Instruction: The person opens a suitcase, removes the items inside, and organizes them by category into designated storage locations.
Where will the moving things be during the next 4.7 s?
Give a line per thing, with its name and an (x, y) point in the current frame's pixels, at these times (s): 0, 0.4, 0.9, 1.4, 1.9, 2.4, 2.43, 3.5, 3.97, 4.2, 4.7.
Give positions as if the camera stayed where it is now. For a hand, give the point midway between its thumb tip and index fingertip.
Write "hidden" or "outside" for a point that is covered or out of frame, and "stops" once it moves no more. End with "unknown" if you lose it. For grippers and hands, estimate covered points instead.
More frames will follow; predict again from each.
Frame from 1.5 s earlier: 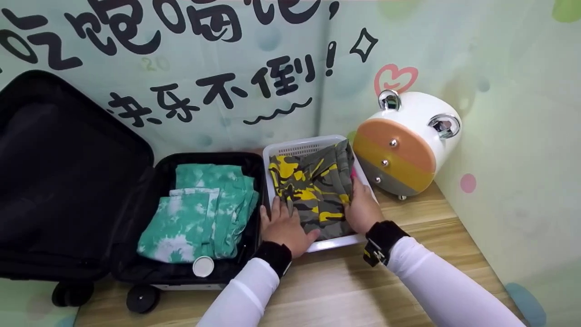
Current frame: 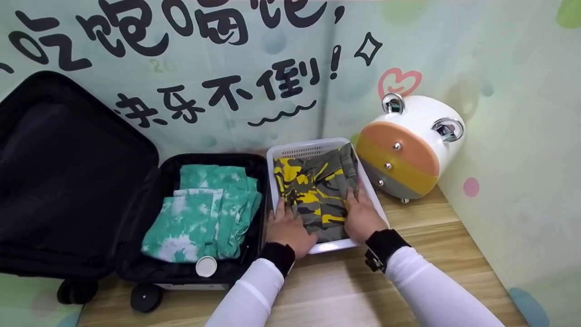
left hand: (306, 217) (304, 215) (205, 191) (163, 226) (167, 232) (173, 232) (173, 232) (176, 229) (174, 223) (173, 222) (172, 217)
right hand: (350, 195) (350, 194) (309, 199) (243, 212) (227, 220) (224, 223) (224, 223) (240, 215) (241, 214) (238, 214) (234, 212)

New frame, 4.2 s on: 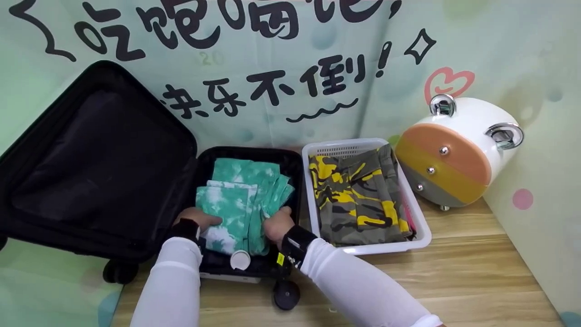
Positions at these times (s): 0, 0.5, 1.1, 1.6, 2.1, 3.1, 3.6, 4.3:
green and white tie-dye garment: (242, 204) (241, 203) (238, 194) (248, 174) (301, 167) (362, 190) (359, 191) (358, 192)
left hand: (210, 212) (209, 207) (207, 196) (215, 188) (264, 182) (326, 188) (327, 187) (342, 202)
right hand: (273, 209) (270, 207) (268, 198) (284, 181) (348, 186) (407, 187) (401, 182) (394, 190)

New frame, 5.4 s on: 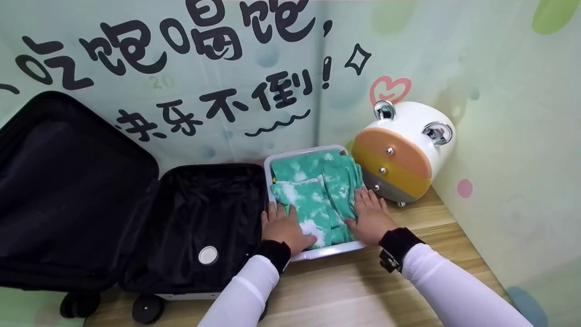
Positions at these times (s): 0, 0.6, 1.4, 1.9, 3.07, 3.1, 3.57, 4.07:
left hand: (303, 213) (255, 205) unknown
right hand: (350, 197) (376, 172) (412, 152) (413, 144) (430, 117) (430, 117) (434, 119) (438, 120)

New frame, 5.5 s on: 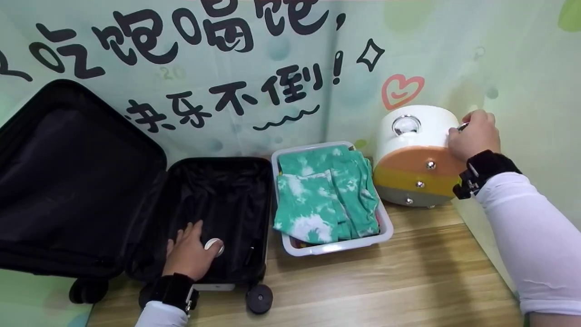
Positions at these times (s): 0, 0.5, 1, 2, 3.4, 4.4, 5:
orange drawer with chrome knob: (427, 163) (427, 163) (427, 163) (433, 163) (433, 163) (438, 173) (439, 175)
right hand: (456, 119) (451, 116) (450, 111) (433, 154) (433, 158) (443, 177) (449, 179)

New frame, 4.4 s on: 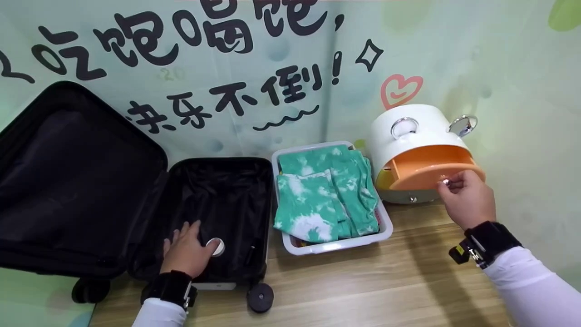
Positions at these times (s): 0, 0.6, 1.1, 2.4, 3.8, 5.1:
small round white container: (216, 246) (216, 246) (216, 246) (224, 245) (327, 209) (434, 158)
left hand: (208, 223) (217, 221) (217, 217) (222, 237) (323, 210) (236, 204)
right hand: (442, 176) (447, 178) (453, 174) (454, 174) (325, 201) (434, 155)

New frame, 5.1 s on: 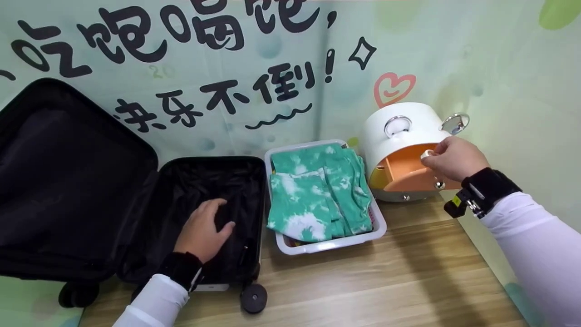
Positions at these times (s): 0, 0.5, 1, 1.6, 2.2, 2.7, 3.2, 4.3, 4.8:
small round white container: (427, 156) (423, 161) (422, 165) (420, 166) (421, 164) (421, 164) (421, 164) hidden hidden
orange drawer with chrome knob: (425, 174) (425, 174) (425, 174) (425, 174) (425, 174) (419, 173) (415, 168) (410, 157) (422, 156)
right hand: (426, 153) (425, 160) (428, 160) (427, 161) (423, 146) (413, 151) (409, 148) (411, 141) (407, 166)

